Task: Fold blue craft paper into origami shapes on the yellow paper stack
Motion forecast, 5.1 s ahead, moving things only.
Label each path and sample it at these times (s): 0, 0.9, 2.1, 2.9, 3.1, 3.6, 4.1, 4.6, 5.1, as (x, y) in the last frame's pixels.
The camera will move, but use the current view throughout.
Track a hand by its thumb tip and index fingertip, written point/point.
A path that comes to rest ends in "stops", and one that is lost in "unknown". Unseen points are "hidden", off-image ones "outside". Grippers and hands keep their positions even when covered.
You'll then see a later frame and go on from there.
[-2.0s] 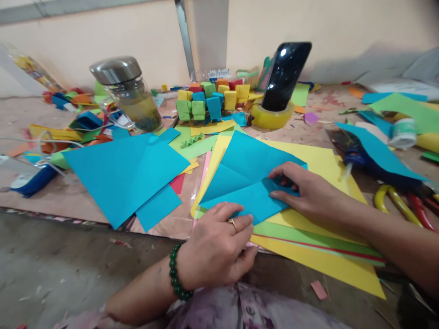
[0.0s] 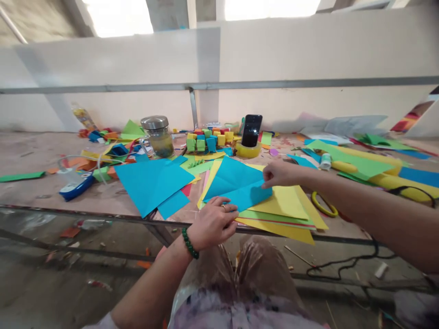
left hand: (235, 221)/(238, 222) (236, 215)/(238, 220) (231, 229)/(235, 220) (232, 231)/(234, 220) (232, 232)/(237, 212) (232, 231)/(237, 218) stops
right hand: (260, 190)/(267, 186) (283, 183)/(267, 171) (243, 199)/(253, 198) (240, 198)/(249, 198) stops

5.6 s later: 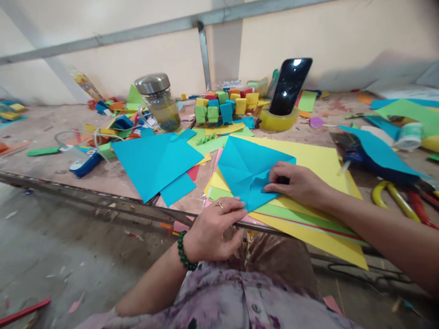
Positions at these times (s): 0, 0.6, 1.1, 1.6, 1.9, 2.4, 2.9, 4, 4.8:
left hand: (242, 229)/(252, 214) (239, 227)/(252, 218) (247, 233)/(256, 210) (245, 230)/(256, 215) (246, 232)/(255, 214) (245, 232)/(256, 215) (245, 231)/(255, 214) (233, 227)/(250, 219) (232, 227)/(251, 219)
right hand: (261, 188)/(275, 187) (261, 186)/(275, 187) (260, 187)/(275, 187) (261, 185)/(271, 183) (260, 190)/(265, 190) (260, 201)/(267, 188) (294, 181)/(305, 174) (255, 201)/(265, 190) (256, 188)/(271, 187)

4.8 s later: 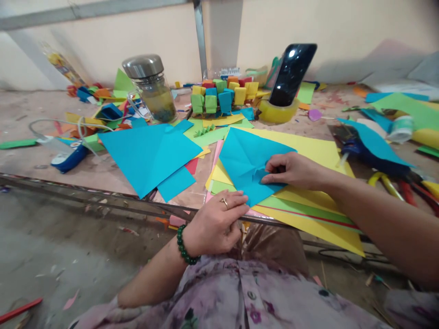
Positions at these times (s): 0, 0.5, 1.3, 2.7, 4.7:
creased blue origami paper: (254, 164) (255, 163) (258, 162) (256, 164) (256, 175)
left hand: (235, 221)/(254, 212) (236, 223)/(257, 208) (239, 222)/(256, 209) (242, 224)/(254, 209) (247, 222)/(242, 200)
right hand: (258, 181)/(273, 179) (258, 182)/(271, 179) (254, 205)/(258, 204) (257, 202)/(266, 201) (273, 211)/(272, 206)

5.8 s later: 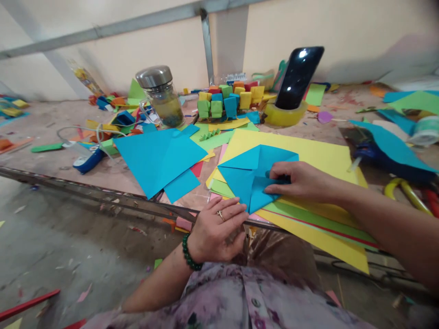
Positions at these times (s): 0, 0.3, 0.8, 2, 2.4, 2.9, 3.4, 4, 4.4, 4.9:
left hand: (241, 231)/(251, 217) (245, 235)/(253, 210) (247, 234)/(254, 218) (247, 235)/(258, 218) (247, 234)/(257, 218) (247, 234)/(257, 219) (270, 238)/(264, 210) (267, 231)/(263, 211) (264, 232)/(264, 209) (262, 236)/(262, 211)
right hand: (263, 191)/(278, 187) (263, 191)/(277, 187) (264, 190)/(278, 187) (264, 190)/(280, 187) (264, 188)/(279, 186) (263, 188)/(278, 185) (266, 183)/(277, 179) (264, 201)/(272, 201) (285, 192)/(300, 194) (261, 205)/(270, 206)

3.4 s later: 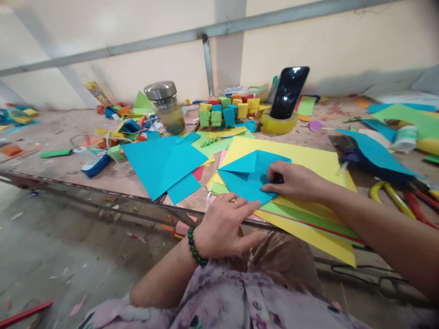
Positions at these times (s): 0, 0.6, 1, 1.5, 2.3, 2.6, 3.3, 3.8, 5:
creased blue origami paper: (253, 176) (253, 175) (255, 177) (254, 175) (255, 183) (258, 178) (258, 180) (268, 184) (263, 173)
left hand: (266, 235)/(260, 210) (264, 230)/(260, 211) (261, 231)/(261, 210) (259, 235)/(259, 212) (248, 239)/(256, 218) (247, 240)/(249, 223) (247, 237)/(247, 223) (248, 235)/(247, 225) (265, 208)/(259, 185)
right hand: (262, 186)/(273, 182) (261, 202)/(268, 203) (280, 194)/(294, 196) (258, 205)/(266, 206) (275, 195)/(290, 192) (245, 210)/(263, 205) (251, 213)/(278, 207) (299, 155)/(305, 154) (288, 194)/(270, 195)

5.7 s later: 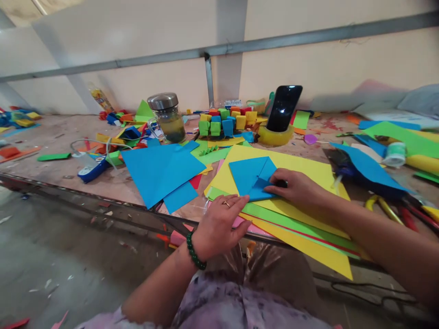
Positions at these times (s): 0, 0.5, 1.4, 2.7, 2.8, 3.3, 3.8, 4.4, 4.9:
left hand: (250, 222)/(251, 199) (248, 221)/(251, 202) (249, 220)/(251, 204) (248, 221)/(252, 207) (248, 220)/(252, 207) (248, 221)/(251, 208) (272, 226)/(257, 200) (269, 234)/(256, 199) (269, 236)/(255, 199)

